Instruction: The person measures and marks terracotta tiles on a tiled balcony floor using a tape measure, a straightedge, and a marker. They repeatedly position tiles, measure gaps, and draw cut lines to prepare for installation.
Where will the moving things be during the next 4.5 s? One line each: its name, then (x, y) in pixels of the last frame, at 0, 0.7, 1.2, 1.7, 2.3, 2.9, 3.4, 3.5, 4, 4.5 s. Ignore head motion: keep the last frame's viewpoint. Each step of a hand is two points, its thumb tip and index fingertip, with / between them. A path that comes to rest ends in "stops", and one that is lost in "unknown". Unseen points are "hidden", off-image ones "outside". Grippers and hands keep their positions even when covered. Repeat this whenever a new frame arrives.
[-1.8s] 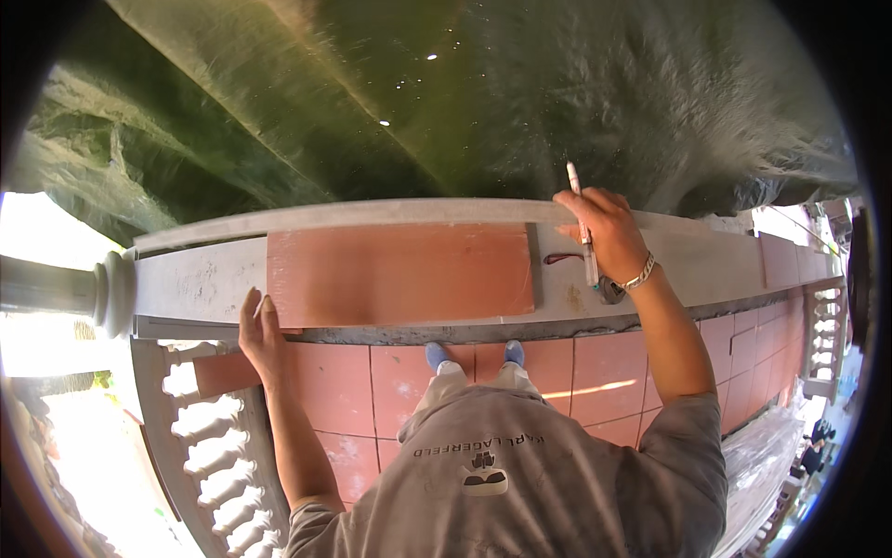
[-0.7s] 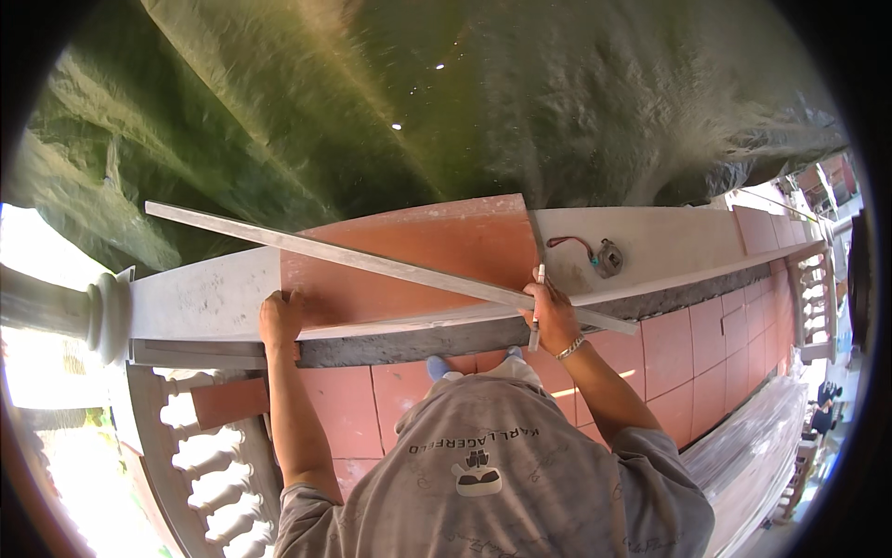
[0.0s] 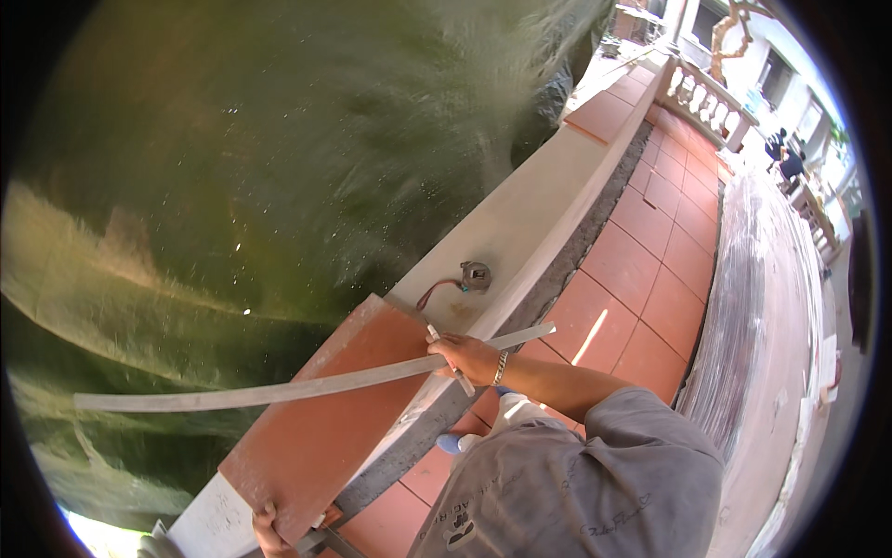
long metal straightedge: (341, 381) (535, 97) (693, 132) (684, 123) (667, 125) (551, 133) (449, 257) (439, 281) (399, 315) (352, 427)
white marker pen: (450, 360) (630, 226) (701, 277) (706, 276) (698, 261) (647, 236) (569, 208) (540, 205) (521, 226) (438, 497)
teal and grey tape measure: (475, 276) (475, 276) (475, 276) (475, 276) (475, 276) (486, 282) (494, 287) (513, 304) (508, 392) (449, 531)
large terracotta tile: (334, 416) (491, 238) (552, 159) (554, 165) (559, 174) (545, 169) stops
left hand: (269, 508)/(267, 481) (409, 351)/(383, 314) (513, 181)/(503, 173) (528, 196)/(519, 193) (522, 214)/(518, 228) (480, 262)/(452, 244) (510, 291)/(467, 265) (536, 308)/(485, 285) (512, 389)/(495, 368) (437, 528)/(429, 518)
right hand: (437, 374)/(432, 350) (609, 224)/(622, 203) (689, 266)/(700, 254) (694, 265)/(703, 256) (687, 250)/(694, 241) (632, 235)/(632, 219) (565, 217)/(551, 201) (540, 217)/(526, 204) (511, 246)/(499, 239) (448, 515)/(434, 508)

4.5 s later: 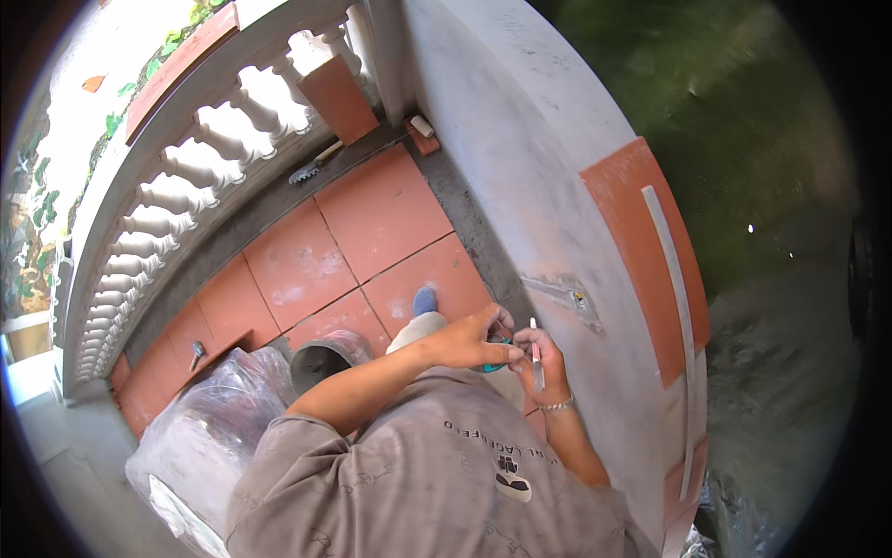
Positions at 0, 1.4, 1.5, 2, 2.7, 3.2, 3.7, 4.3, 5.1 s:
white marker pen: (537, 354) (437, 191) (435, 192) (435, 166) hidden hidden hidden (432, 181) (355, 204)
teal and grey tape measure: (492, 357) (378, 212) (381, 215) (395, 218) hidden hidden hidden hidden hidden
white string spool with brick-red tile pieces: (422, 133) (422, 133) (422, 133) (422, 133) (430, 139) hidden hidden (406, 145) (328, 191)
left hand: (516, 356)/(505, 331) (385, 202)/(389, 209) (389, 204)/(392, 211) (401, 219)/(398, 229) (407, 210)/(406, 219) (412, 211)/(409, 219) (410, 211)/(408, 219) (409, 213)/(407, 223) (399, 234)/(400, 244)
right hand: (507, 357)/(517, 341) (426, 191)/(431, 191) (423, 191)/(430, 190) (426, 157)/(439, 169) (440, 152)/(443, 157) (477, 176)/(471, 172) (471, 163)/(471, 164) (427, 162)/(437, 169) (343, 209)/(352, 202)

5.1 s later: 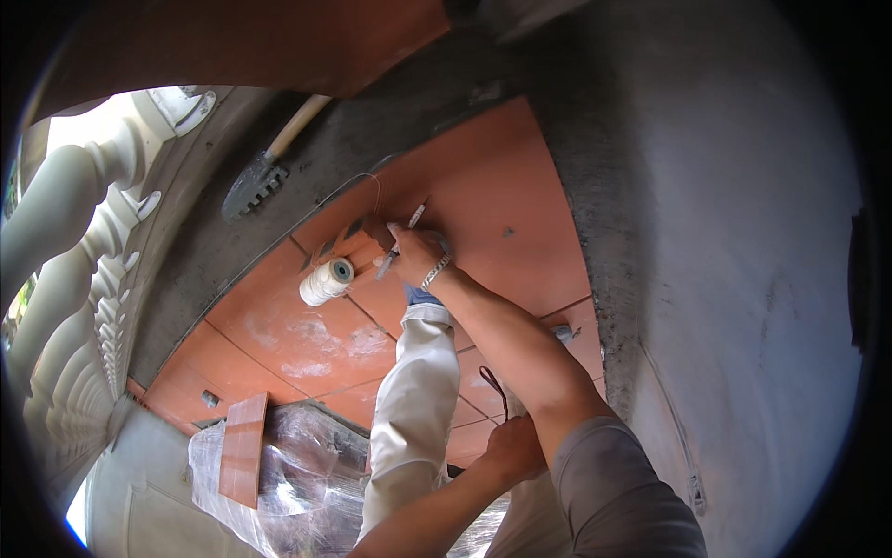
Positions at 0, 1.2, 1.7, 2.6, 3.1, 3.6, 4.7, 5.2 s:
white marker pen: (401, 239) (556, 320) (578, 308) (555, 351) (553, 352) (554, 356) (566, 374) (619, 497)
teal and grey tape measure: hidden (442, 343) (403, 198) (431, 164) (432, 166) (448, 157) (495, 159) (466, 456)
left hand: (556, 449)/(543, 431) (494, 313)/(477, 290) (425, 157)/(416, 170) (455, 124)/(448, 129) (455, 124)/(446, 130) (471, 114)/(459, 121) (514, 115)/(499, 119) (488, 410)/(472, 403)
right hand: (378, 262)/(392, 224) (532, 303)/(541, 286) (568, 292)/(573, 287) (541, 337)/(550, 340) (539, 340)/(547, 341) (539, 342)/(546, 344) (549, 370)/(552, 363) (601, 490)/(602, 463)

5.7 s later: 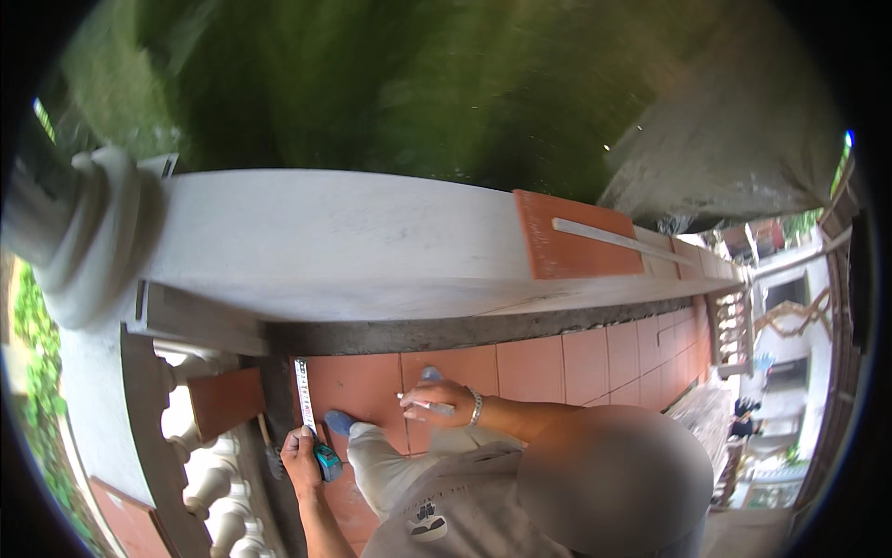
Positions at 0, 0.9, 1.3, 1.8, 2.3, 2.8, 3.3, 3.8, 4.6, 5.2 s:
white marker pen: (426, 405) (583, 228) (575, 215) (557, 192) (559, 192) (560, 192) (559, 201) (562, 202) stops
teal and grey tape measure: (326, 462) (514, 338) (515, 331) (520, 327) (530, 328) (532, 328) (539, 333) stops
left hand: (305, 427)/(315, 435) (509, 301)/(510, 306) (508, 294)/(513, 299) (510, 290)/(516, 295) (520, 292)/(526, 293) (522, 293)/(528, 293) (527, 297)/(532, 298) stops
right hand: (412, 415)/(404, 403) (573, 232)/(575, 216) (574, 212)/(560, 207) (534, 199)/(533, 199) (536, 199)/(534, 199) (537, 200)/(536, 199) (538, 211)/(537, 209) (539, 212)/(539, 213) stops

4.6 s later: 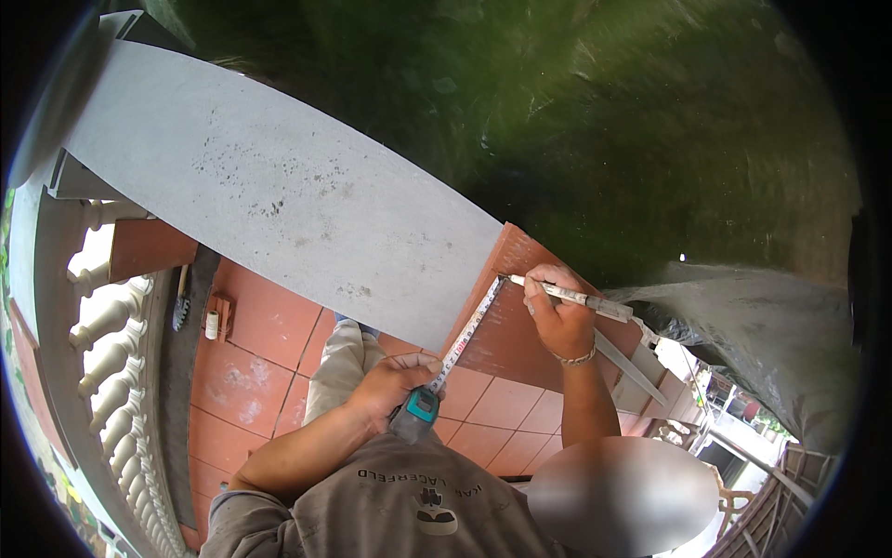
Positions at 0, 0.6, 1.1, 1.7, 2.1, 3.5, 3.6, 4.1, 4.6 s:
long metal straightedge: (624, 364) (624, 364) (624, 364) (624, 363) (619, 350) (665, 369) stops
white marker pen: (569, 294) (572, 295) (601, 337) (619, 365) (624, 361) (589, 402) (629, 363) (605, 386) (662, 381)
teal and grey tape measure: (415, 413) (413, 409) (356, 402) (359, 417) (425, 445) (526, 467) (520, 473) (543, 464) (569, 424)
left hand: (436, 367)/(443, 367) (435, 363)/(441, 364) (372, 350)/(381, 353) (377, 373)/(377, 374) (450, 410)/(448, 411) (528, 443)/(525, 442) (519, 448)/(517, 449) (546, 435)/(546, 437) (579, 397)/(580, 400)
right hand: (525, 280)/(525, 285) (535, 282)/(534, 283) (751, 334)/(742, 311) (608, 363)/(621, 353) (623, 359)/(624, 354) (588, 409)/(592, 406) (615, 371)/(627, 361) (614, 368)/(621, 360) (662, 377)/(661, 358)

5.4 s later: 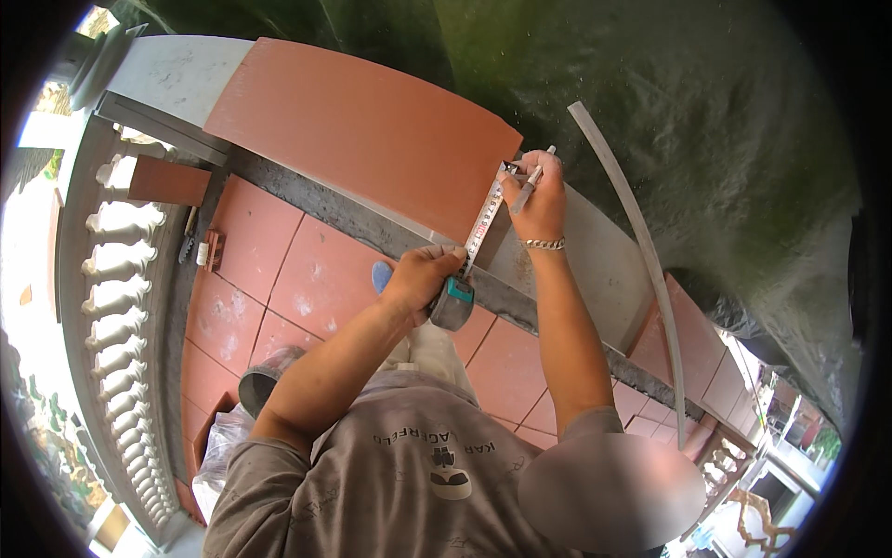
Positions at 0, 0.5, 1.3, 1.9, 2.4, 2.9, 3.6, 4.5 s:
long metal straightedge: (652, 262) (652, 262) (652, 262) (652, 262) (652, 262) (652, 262) (654, 285) (535, 176)
white marker pen: (532, 181) (530, 173) (573, 168) (560, 160) (557, 155) (557, 157) (674, 329) (626, 274)
teal and grey tape measure: (453, 303) (458, 298) (457, 309) (457, 304) (458, 304) (459, 303) (504, 329) (593, 296)
right hand: (501, 173)/(525, 157) (503, 168)/(523, 151) (543, 162)/(542, 161) (532, 157)/(533, 159) (532, 153)/(533, 157) (533, 155)/(533, 159) (660, 323)/(673, 314) (612, 282)/(618, 257)

